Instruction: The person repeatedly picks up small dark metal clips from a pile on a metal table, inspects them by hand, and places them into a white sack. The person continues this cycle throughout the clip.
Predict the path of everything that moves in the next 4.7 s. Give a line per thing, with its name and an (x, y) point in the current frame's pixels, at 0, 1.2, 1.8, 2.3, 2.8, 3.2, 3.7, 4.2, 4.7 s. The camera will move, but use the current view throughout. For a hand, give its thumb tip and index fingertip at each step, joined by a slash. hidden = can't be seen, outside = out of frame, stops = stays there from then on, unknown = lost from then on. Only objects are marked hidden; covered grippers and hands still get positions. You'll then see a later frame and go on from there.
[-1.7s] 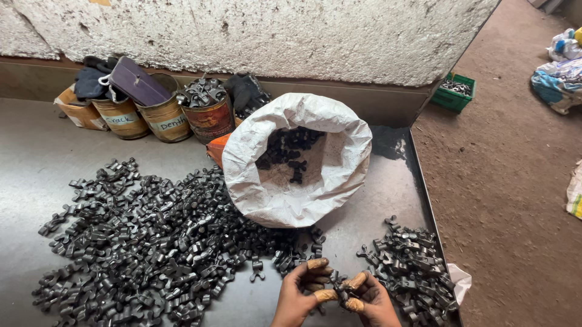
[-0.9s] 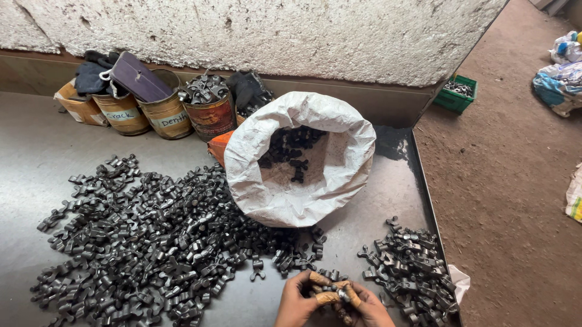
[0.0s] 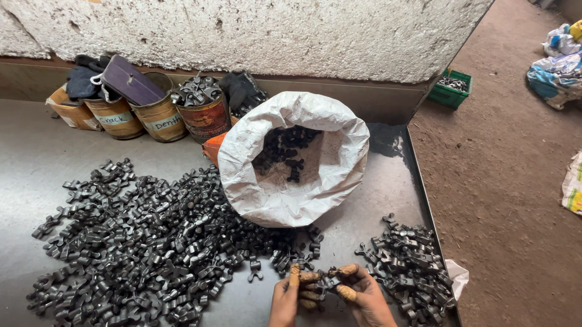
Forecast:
small dark metal clips: hidden hidden (302, 269) (320, 283) (327, 286) (329, 288) hidden hidden hidden
left hand: (298, 270)/(314, 274) (290, 247)/(285, 230) (290, 270)/(287, 256) (287, 270)/(304, 276) (296, 274)/(312, 281) (312, 282)/(317, 278) (299, 254)/(294, 235) (310, 284)/(310, 275) (313, 283)/(313, 279)
right hand: (341, 288)/(344, 271) (304, 295)/(305, 271) (315, 287)/(303, 275) (334, 285)/(333, 271) (343, 278)/(336, 266) (347, 276)/(333, 275) (321, 301)/(325, 278) (344, 285)/(342, 272) (338, 284)/(332, 274)

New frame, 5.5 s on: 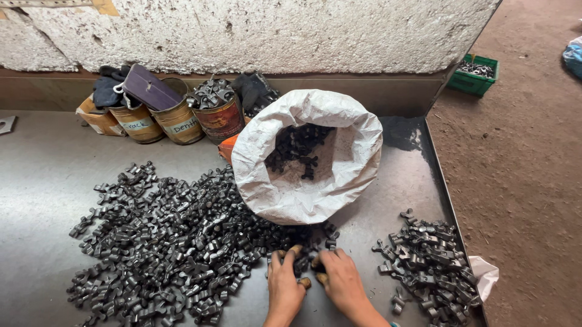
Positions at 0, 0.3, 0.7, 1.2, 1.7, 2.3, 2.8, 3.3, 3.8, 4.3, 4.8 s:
small dark metal clips: (307, 260) (335, 274) (346, 281) (349, 287) (341, 291) hidden hidden hidden hidden hidden hidden
small dark metal clips: hidden hidden hidden hidden hidden hidden (333, 265) (341, 270) (348, 278) (348, 284) (350, 289)
left hand: (306, 283)/(296, 245) (325, 295)/(316, 258) (338, 294)/(334, 279) (346, 301)/(341, 294) (338, 297)/(334, 285) (302, 257)/(299, 248) (313, 263)/(311, 249) (327, 273)/(320, 253) (343, 286)/(338, 272) (337, 292)/(333, 266) (344, 296)/(337, 274)
right hand: (321, 275)/(320, 263) (347, 292)/(345, 273) (362, 290)/(356, 268) (358, 280)/(350, 270) (347, 286)/(344, 288) (325, 274)/(320, 264) (329, 277)/(341, 250) (356, 269)/(356, 258) (364, 275)/(355, 268) (358, 295)/(358, 276) (362, 297)/(360, 278)

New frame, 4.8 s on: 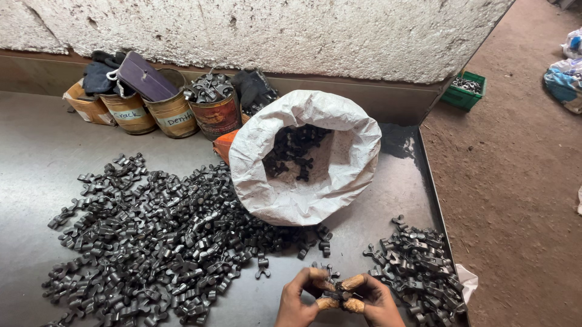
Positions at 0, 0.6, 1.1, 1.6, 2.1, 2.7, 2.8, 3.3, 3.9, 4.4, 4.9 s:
small dark metal clips: hidden (319, 277) (342, 287) (340, 300) (323, 283) (333, 294) (333, 295) hidden hidden hidden hidden
small dark metal clips: hidden hidden hidden hidden hidden hidden hidden hidden (325, 272) (335, 285) hidden
left hand: (331, 300)/(326, 277) (310, 255)/(306, 238) (314, 280)/(306, 245) (314, 303)/(312, 266) (296, 285)/(292, 256) (323, 296)/(318, 261) (322, 297)/(322, 270) (305, 290)/(293, 264) (294, 287)/(286, 261) (330, 296)/(326, 281) (315, 279)/(308, 270)
right hand: (348, 301)/(347, 282) (319, 295)/(330, 266) (342, 296)/(349, 278) (342, 301)/(340, 292) (325, 294)/(320, 272) (344, 302)/(341, 281) (344, 295)/(340, 282) (336, 292)/(334, 270) (324, 279)/(324, 263) (353, 286)/(348, 272) (330, 299)/(335, 279)

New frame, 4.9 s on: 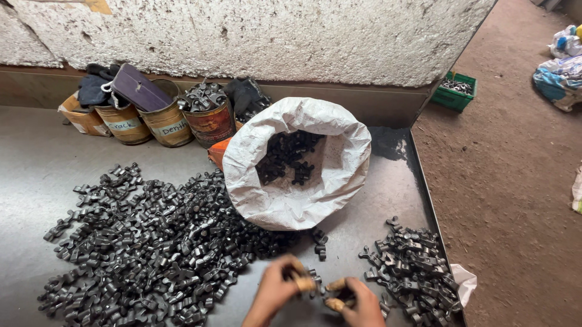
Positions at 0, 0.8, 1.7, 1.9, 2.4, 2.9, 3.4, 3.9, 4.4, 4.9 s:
small dark metal clips: (339, 297) (323, 289) hidden hidden hidden hidden hidden hidden hidden hidden
heap of dark metal clips: hidden hidden (252, 243) (246, 244) (262, 257) (296, 267) (295, 261) stops
small dark metal clips: hidden hidden hidden hidden hidden hidden (340, 280) (340, 293) hidden hidden
left hand: (313, 284)/(306, 274) (308, 286)/(310, 284) (258, 265)/(238, 234) (245, 272)/(234, 220) (248, 290)/(249, 241) (294, 298)/(287, 265) (320, 289)/(311, 257) (328, 294)/(327, 275) (295, 239)/(289, 215) (311, 277)/(303, 255)
right hand: (329, 303)/(333, 283) (337, 293)/(336, 277) (314, 225)/(318, 207) (264, 262)/(261, 238) (284, 271)/(272, 254) (340, 295)/(336, 261) (344, 287)/(349, 268) (351, 286)/(339, 283) (330, 274)/(324, 241) (345, 300)/(354, 275)

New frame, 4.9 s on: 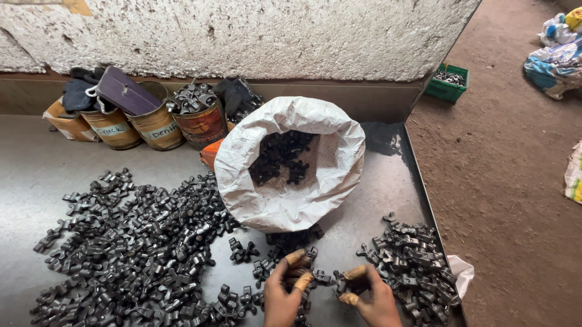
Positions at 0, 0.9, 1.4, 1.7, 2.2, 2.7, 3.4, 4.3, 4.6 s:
small dark metal clips: (344, 284) (330, 298) hidden hidden hidden hidden hidden hidden hidden
small dark metal clips: hidden hidden (326, 278) (338, 286) (305, 234) hidden hidden hidden hidden
small dark metal clips: hidden hidden hidden hidden hidden hidden hidden (321, 271) (339, 289)
left hand: (310, 276)/(301, 254) (328, 304)/(322, 289) (298, 267)/(290, 249) (322, 293)/(315, 261) (299, 247)/(296, 236) (304, 283)/(299, 259) (326, 294)/(317, 285) (279, 297)/(277, 277) (308, 310)/(284, 266)
right hand: (345, 297)/(352, 272) (341, 300)/(343, 279) (329, 287)/(331, 272) (346, 297)/(348, 279) (329, 303)/(327, 278) (328, 300)/(330, 282) (336, 299)/(331, 282) (326, 289)/(324, 262) (348, 295)/(346, 275)

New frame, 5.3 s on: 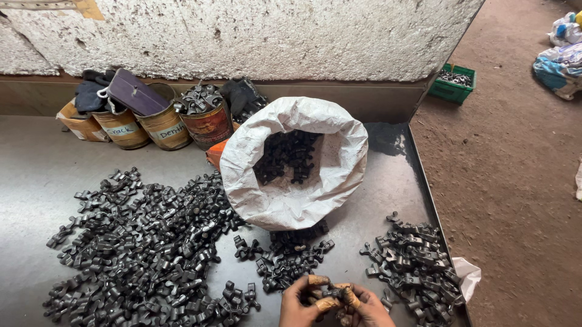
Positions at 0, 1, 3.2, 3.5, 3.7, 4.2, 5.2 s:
small dark metal clips: hidden (324, 289) hidden hidden (331, 273) (333, 284) (336, 304)
left hand: (332, 301)/(327, 284) (317, 297)/(307, 272) unknown
right hand: (346, 289)/(336, 282) (337, 298)/(337, 280) unknown

